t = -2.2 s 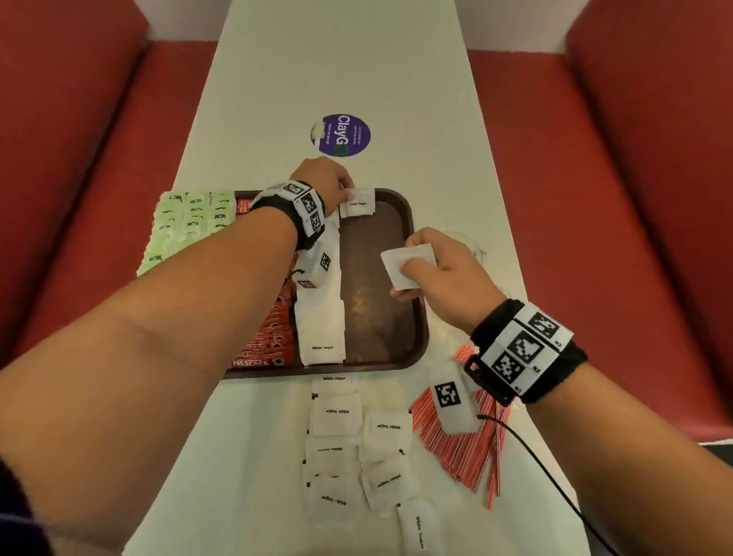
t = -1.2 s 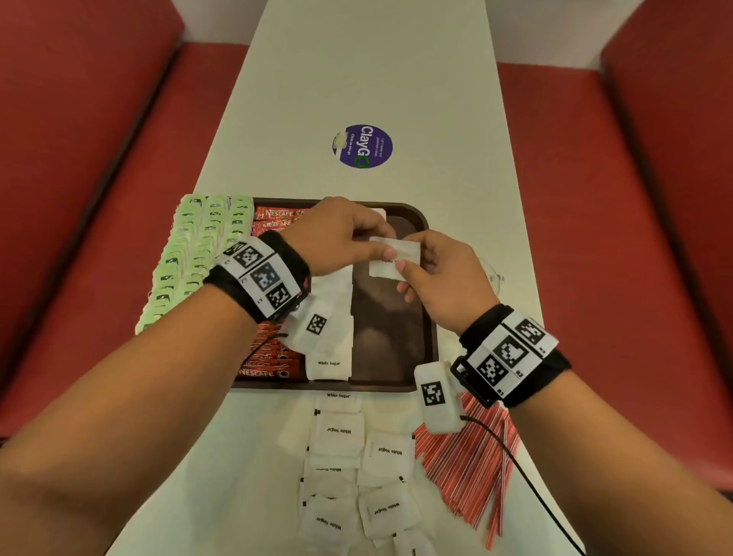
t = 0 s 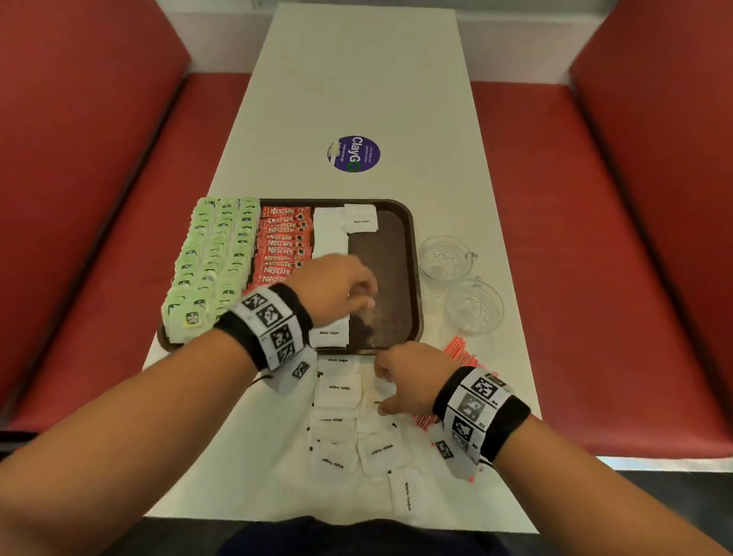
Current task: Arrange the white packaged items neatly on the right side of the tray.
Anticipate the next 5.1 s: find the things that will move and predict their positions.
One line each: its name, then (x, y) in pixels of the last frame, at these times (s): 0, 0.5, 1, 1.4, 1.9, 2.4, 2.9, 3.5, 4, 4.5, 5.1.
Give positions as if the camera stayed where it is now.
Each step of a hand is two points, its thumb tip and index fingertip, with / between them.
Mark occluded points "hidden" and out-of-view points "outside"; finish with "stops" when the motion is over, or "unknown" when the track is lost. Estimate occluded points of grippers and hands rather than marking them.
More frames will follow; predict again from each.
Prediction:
white sugar packet: (338, 391) (343, 390) (343, 353) (355, 312) (356, 216) (364, 224) (370, 228) hidden hidden hidden hidden
white sugar packet: (376, 409) (373, 402) (386, 354) (373, 321) (396, 276) (399, 271) (396, 258) (395, 246) (364, 232) (371, 231) (358, 232)
white sugar packet: hidden hidden (377, 410) (377, 410) (377, 410) (377, 410) (377, 410) (377, 410) (377, 410) (377, 410) (372, 395)
left hand: (374, 301)/(373, 296) (340, 400)/(344, 366) (341, 358)/(338, 351) (359, 321)/(356, 316) (348, 223)/(350, 212) (352, 223)/(350, 206) (368, 224)/(377, 219) (393, 243)/(392, 237) (359, 221)/(356, 220) (375, 228)/(382, 220) (371, 310)/(372, 312)
right hand: (375, 407)/(381, 376) (378, 413)/(375, 389) (389, 357)/(389, 355) (354, 322)/(367, 328) (389, 276)/(396, 278) (399, 276)/(395, 273) (398, 262)/(393, 260) (391, 244)/(394, 243) (377, 295)/(382, 281) (378, 371)/(379, 344) (371, 418)/(371, 381)

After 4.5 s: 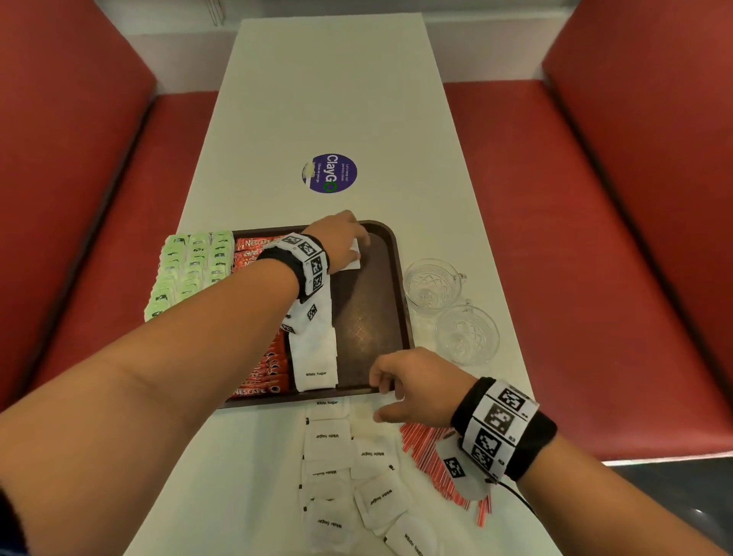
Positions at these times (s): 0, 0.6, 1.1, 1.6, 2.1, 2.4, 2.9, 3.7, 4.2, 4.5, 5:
white sugar packet: (353, 257) (338, 263) (338, 263) (338, 263) (338, 263) (338, 263) hidden hidden hidden hidden hidden
white sugar packet: (328, 440) (328, 440) (334, 438) (340, 441) (344, 366) (345, 308) (346, 260) hidden hidden hidden hidden
white sugar packet: (373, 455) (367, 439) (366, 435) (389, 394) (379, 356) (384, 326) (392, 314) (372, 289) (350, 272) (348, 273) (344, 273)
left hand: (357, 254)/(364, 244) (358, 350)/(359, 351) (334, 452)/(340, 413) (339, 449)/(348, 425) (348, 370)/(342, 368) (336, 303)/(339, 301) (339, 252)/(338, 248) (368, 285)/(368, 279) (346, 267)/(340, 263) (347, 270)/(338, 252) (326, 416)/(328, 402)
right hand: (371, 417)/(370, 385) (368, 468)/(365, 423) (372, 445)/(360, 423) (392, 402)/(389, 398) (355, 369)/(359, 369) (369, 327)/(371, 317) (389, 313)/(388, 317) (378, 286)/(384, 282) (380, 354)/(379, 346) (378, 404)/(380, 384) (369, 459)/(369, 423)

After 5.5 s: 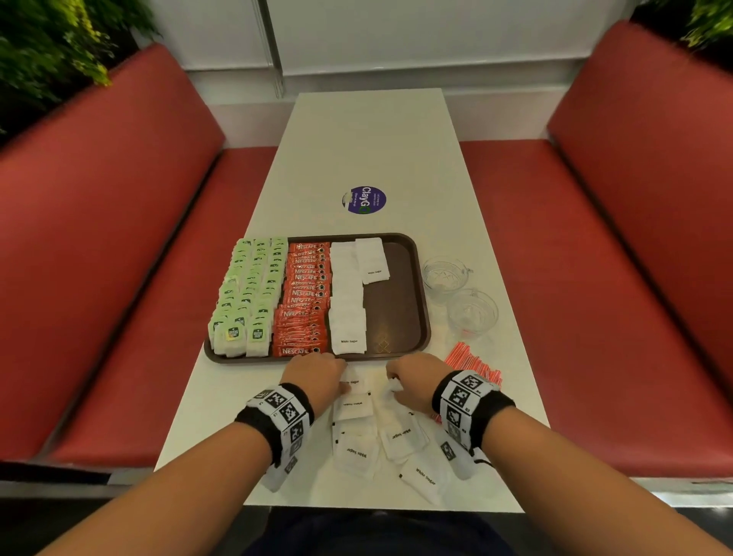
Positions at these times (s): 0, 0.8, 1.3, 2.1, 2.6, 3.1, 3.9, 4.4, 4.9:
white sugar packet: (350, 384) (368, 337) (377, 278) (378, 271) (380, 266) hidden hidden hidden hidden
white sugar packet: (392, 387) (396, 332) (404, 304) (411, 298) (408, 293) (384, 271) (381, 285) (374, 284) (374, 284)
white sugar packet: (354, 406) (354, 406) (354, 406) (354, 406) (354, 406) (354, 406) (354, 406) (351, 407) (363, 391)
white sugar packet: (402, 438) (402, 438) (402, 438) (402, 438) (402, 438) (402, 438) (402, 438) (393, 431) (392, 382)
left hand: (350, 381)/(340, 369) (383, 341)/(368, 343) (367, 276)/(369, 276) (381, 269)/(386, 259) (402, 251)/(399, 254) (378, 261)/(377, 262) (383, 285)/(392, 274) (365, 401)/(364, 383) (364, 401)/(373, 381)
right hand: (393, 390)/(390, 378) (381, 336)/(393, 342) (397, 302)/(395, 291) (409, 292)/(408, 287) (409, 285)/(412, 287) (405, 302)/(408, 282) (402, 408)/(397, 381) (395, 434)/(391, 408) (398, 385)/(390, 371)

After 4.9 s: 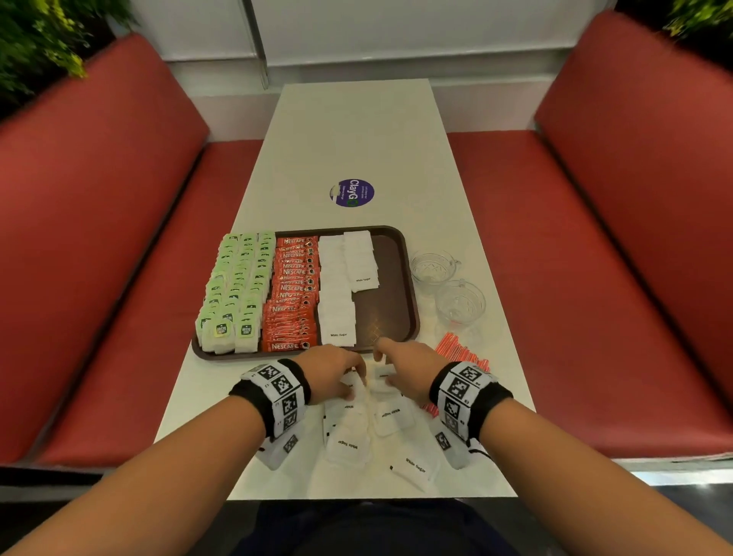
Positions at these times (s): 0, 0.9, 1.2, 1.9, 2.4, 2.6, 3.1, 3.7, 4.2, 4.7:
white sugar packet: (353, 384) (371, 295) (365, 274) (369, 287) hidden hidden hidden hidden hidden hidden
white sugar packet: (381, 374) (393, 304) (399, 298) (389, 302) (383, 284) (371, 281) (372, 293) (365, 290) stops
white sugar packet: (348, 445) (348, 445) (348, 445) (348, 445) (348, 445) (348, 445) (348, 445) (348, 445) (357, 439) (368, 328)
white sugar packet: (393, 416) (393, 416) (393, 416) (393, 416) (393, 416) (393, 416) (393, 416) (381, 402) (384, 382) (394, 334)
left hand: (354, 393)/(363, 374) (361, 290)/(361, 290) (356, 268)/(354, 268) (371, 286)/(378, 278) (381, 283)/(380, 281) (369, 278)/(365, 275) (367, 292)/(385, 283) (372, 335)/(370, 332) (354, 451)/(364, 432) (364, 327)/(369, 324)
right hand: (387, 377)/(379, 363) (380, 306)/(378, 297) (397, 297)/(402, 302) (395, 296)/(395, 293) (387, 288)/(391, 281) (382, 317)/(385, 304) (386, 382)/(385, 359) (384, 420)/(377, 387) (387, 381)/(386, 377) (392, 346)/(386, 331)

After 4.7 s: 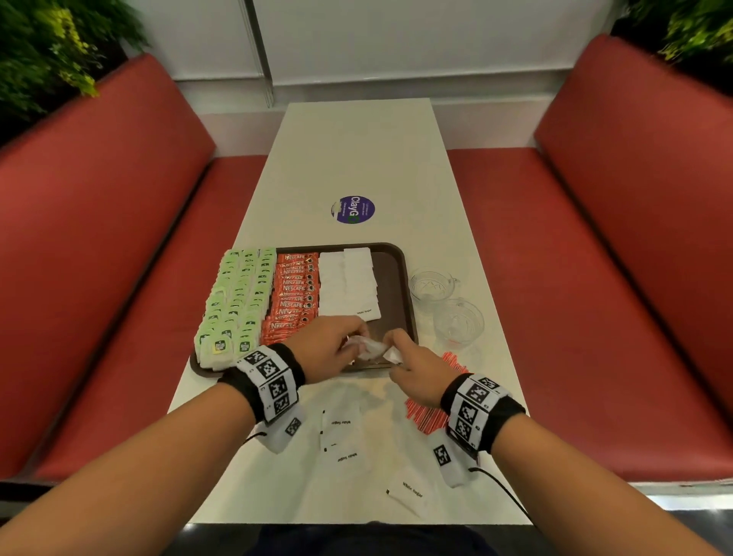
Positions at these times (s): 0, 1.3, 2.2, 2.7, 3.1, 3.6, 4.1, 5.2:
white sugar packet: (365, 347) (370, 314) hidden hidden hidden hidden hidden hidden
white sugar packet: (392, 354) (403, 321) (374, 314) (376, 325) (373, 324) (365, 323) (365, 323) hidden
white sugar packet: (346, 457) (346, 457) (346, 457) (346, 457) (346, 457) (357, 442) (363, 445) (367, 327)
white sugar packet: (411, 491) (411, 491) (411, 491) (411, 491) (411, 491) (404, 474) (402, 459) (390, 335)
left hand: (362, 346)/(367, 343) (375, 312)/(381, 299) (370, 306)/(364, 307) (381, 323)/(389, 313) (381, 325)/(385, 314) (356, 456)/(370, 430) (353, 456)/(358, 440) (367, 326)/(365, 323)
right hand: (389, 365)/(384, 351) (401, 318)/(405, 320) (389, 347)/(389, 331) (398, 437)/(392, 402) (412, 487)/(389, 440) (406, 461)/(401, 453) (404, 436)/(400, 430) (375, 331)/(381, 338)

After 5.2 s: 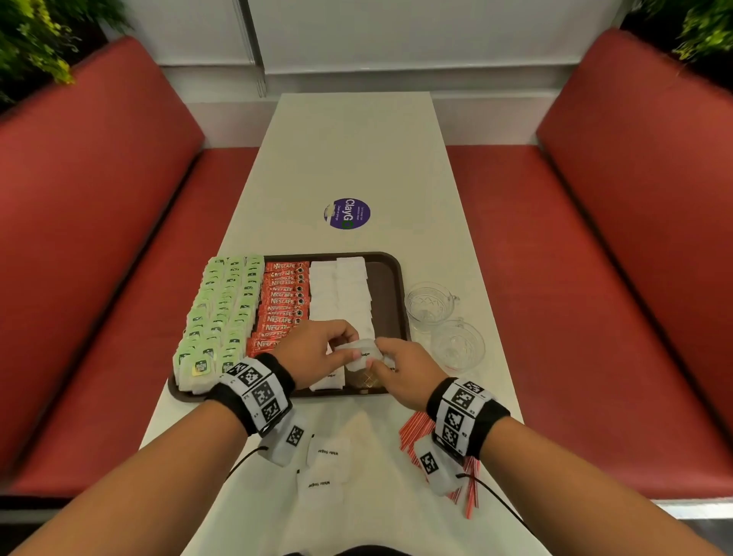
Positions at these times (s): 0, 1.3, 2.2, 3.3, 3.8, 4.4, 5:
white sugar packet: (384, 361) (362, 350) (357, 368) (357, 368) hidden hidden hidden
white sugar packet: (329, 455) (329, 455) (329, 455) (327, 424) (354, 365) (361, 375) hidden
white sugar packet: (320, 487) (320, 487) (320, 487) (353, 422) (390, 410) (397, 390) (359, 366)
left hand: (359, 352)/(358, 348) (357, 341)/(356, 343) (349, 392)/(349, 382) (323, 433)/(333, 417) (355, 371)/(364, 344) (362, 381)/(360, 365) (360, 359)/(360, 355)
right hand: (368, 358)/(374, 365) (388, 389)/(382, 379) (360, 414)/(364, 400) (362, 430)/(359, 420) (393, 418)/(394, 410) (402, 387)/(406, 400) (381, 366)/(379, 355)

